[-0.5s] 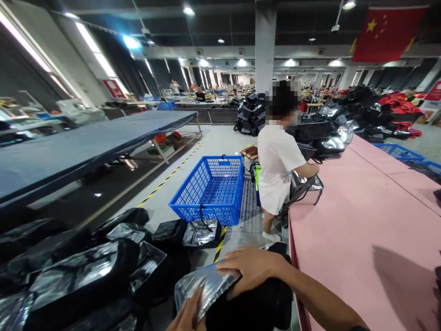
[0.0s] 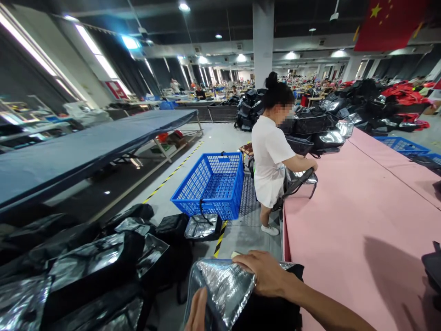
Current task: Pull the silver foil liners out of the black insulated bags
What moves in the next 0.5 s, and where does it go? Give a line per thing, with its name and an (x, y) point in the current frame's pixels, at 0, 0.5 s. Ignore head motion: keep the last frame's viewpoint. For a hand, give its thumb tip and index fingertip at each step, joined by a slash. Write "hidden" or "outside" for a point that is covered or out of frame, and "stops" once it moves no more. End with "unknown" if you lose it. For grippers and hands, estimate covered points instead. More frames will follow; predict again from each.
black insulated bag with silver foil lining: (241, 296) (258, 301)
right hand: (242, 281)/(230, 265) (254, 280)/(250, 286)

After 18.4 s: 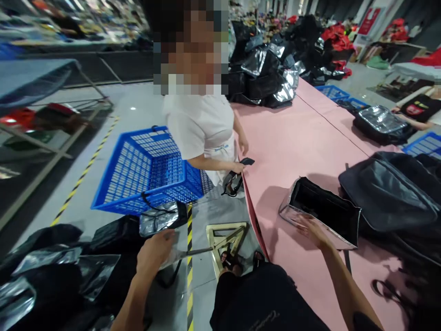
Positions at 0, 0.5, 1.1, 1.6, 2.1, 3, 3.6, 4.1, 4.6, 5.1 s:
black insulated bag with silver foil lining: (322, 213) (306, 216) (282, 221) (220, 269) (172, 278) (188, 246) (194, 248) (188, 242) (164, 253) (108, 318)
left hand: (170, 234)/(171, 233) (169, 233)/(171, 232) (193, 233)/(193, 222) (177, 285)/(176, 248) (137, 328)/(142, 294) (147, 258)/(145, 262) (156, 249)/(156, 253) (144, 260)/(150, 262) (152, 241)/(114, 238) (144, 262)/(68, 279)

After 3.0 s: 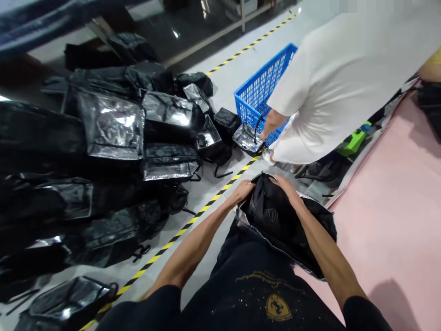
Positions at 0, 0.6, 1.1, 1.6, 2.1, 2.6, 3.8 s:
black insulated bag with silver foil lining: (286, 223) (283, 223) (286, 218) (297, 236) (275, 274) (255, 296) (261, 223)
left hand: (254, 186)/(252, 188) (259, 184)/(257, 188) (252, 186)/(253, 191) (288, 206)/(277, 177) (280, 222)/(272, 210) (252, 234)/(248, 219) (252, 216)/(255, 199)
right hand: (270, 176)/(273, 181) (272, 181)/(273, 182) (319, 215)/(334, 204) (335, 241)/(337, 224) (317, 271)/(313, 245) (306, 281)/(291, 270) (267, 187)/(274, 188)

